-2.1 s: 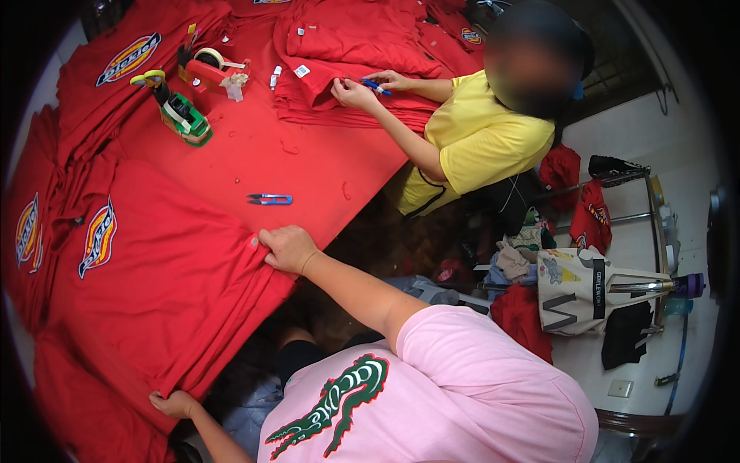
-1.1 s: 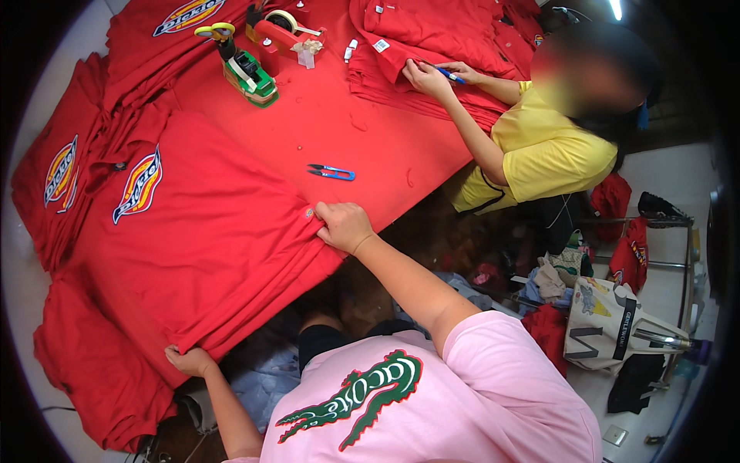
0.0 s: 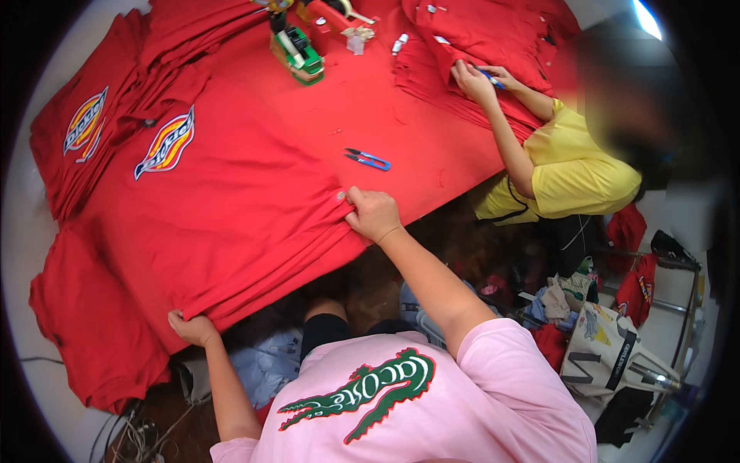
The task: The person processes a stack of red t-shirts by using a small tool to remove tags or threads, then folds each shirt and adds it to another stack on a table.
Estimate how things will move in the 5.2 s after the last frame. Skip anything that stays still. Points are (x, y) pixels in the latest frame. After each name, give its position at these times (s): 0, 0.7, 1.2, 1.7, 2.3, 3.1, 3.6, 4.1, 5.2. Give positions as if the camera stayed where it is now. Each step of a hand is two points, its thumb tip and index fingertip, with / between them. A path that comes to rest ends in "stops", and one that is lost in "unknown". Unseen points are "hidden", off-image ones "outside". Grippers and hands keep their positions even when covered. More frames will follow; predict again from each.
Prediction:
red Dickies sleeveless shirt: (231, 203) (216, 197) (23, 264) (41, 338) (102, 443) (255, 237) (273, 246) (258, 241) (205, 219)

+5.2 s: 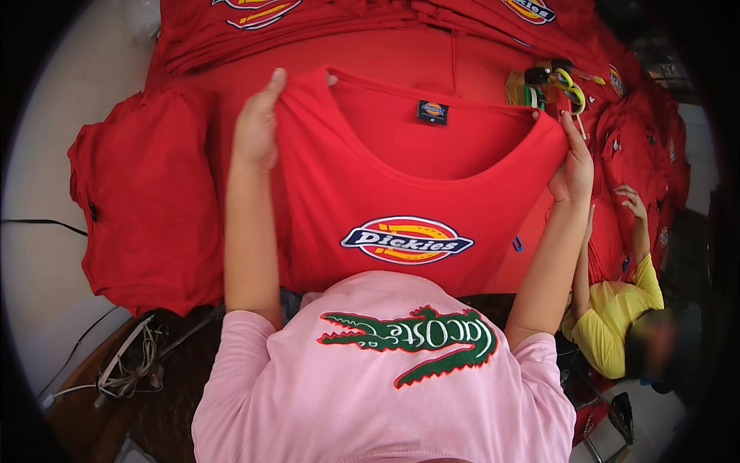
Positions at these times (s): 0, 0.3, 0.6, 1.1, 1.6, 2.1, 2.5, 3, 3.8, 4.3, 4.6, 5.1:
red Dickies sleeveless shirt: (407, 226) (403, 223) (405, 219) (401, 214) (399, 216) (389, 224) (388, 227) (388, 227) (388, 226) (380, 231) (380, 231) (391, 236)
blue thread snips: (517, 243) (517, 243) (517, 243) (519, 223) (521, 201) (419, 154) (426, 153) (416, 152) (418, 150) (484, 158) (465, 197) (441, 245)
left hand: (281, 74)/(322, 73) (257, 85)/(289, 84) (280, 82)/(300, 82) (336, 85)/(327, 80) (399, 113)/(399, 117) (396, 129)/(403, 128) (397, 128)/(401, 129) (395, 129)/(401, 130) (397, 126)/(403, 129) (280, 102)/(279, 91) (279, 213)/(280, 204) (348, 294)/(352, 283)
right hand: (564, 116)/(541, 108) (557, 108)/(535, 100) (543, 105)/(526, 99) (513, 218)/(521, 203) (522, 197)/(522, 190) (406, 155)/(419, 144) (411, 153)/(425, 147) (404, 152)/(416, 143) (407, 151)/(418, 142) (466, 143)/(477, 135) (362, 178)/(356, 163) (441, 235)/(439, 226)

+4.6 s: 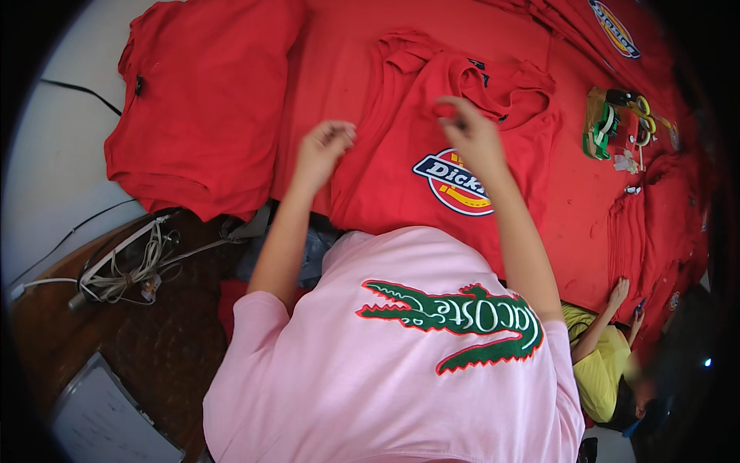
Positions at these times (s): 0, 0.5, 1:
red Dickies sleeveless shirt: (434, 185) (451, 194) (456, 194)
blue thread snips: (544, 175) (499, 224) (546, 275)
left hand: (348, 133)/(351, 125) (391, 239)/(398, 229) (403, 189)/(409, 177)
right hand: (448, 124)/(445, 108) (498, 209)/(499, 200) (538, 254)/(545, 247)

